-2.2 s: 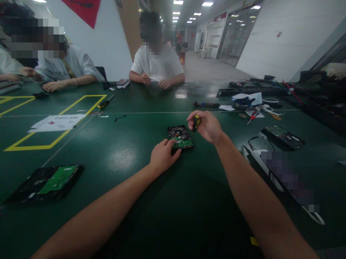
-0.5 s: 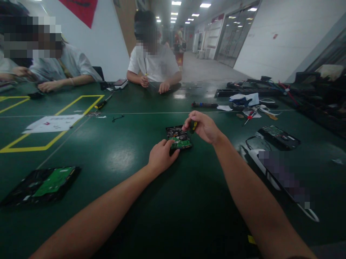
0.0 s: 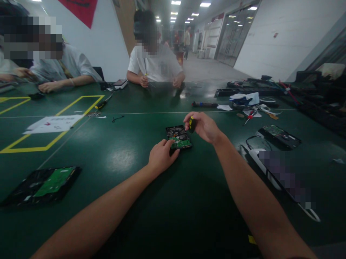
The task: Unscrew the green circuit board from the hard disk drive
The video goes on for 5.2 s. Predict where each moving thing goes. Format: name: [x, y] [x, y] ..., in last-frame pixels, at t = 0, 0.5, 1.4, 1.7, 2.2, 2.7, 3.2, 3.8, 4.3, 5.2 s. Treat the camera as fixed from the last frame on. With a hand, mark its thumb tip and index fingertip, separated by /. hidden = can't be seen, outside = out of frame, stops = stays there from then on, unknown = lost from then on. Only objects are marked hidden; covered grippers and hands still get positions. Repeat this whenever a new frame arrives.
right hand: [193, 115]/[186, 121] [192, 116]/[192, 118] [190, 117]/[190, 119] [194, 113]/[189, 120] [192, 116]/[188, 120] [193, 113]/[189, 118] [191, 116]/[187, 120] [191, 116]/[189, 120] [191, 115]/[192, 121] [186, 116]/[190, 122]

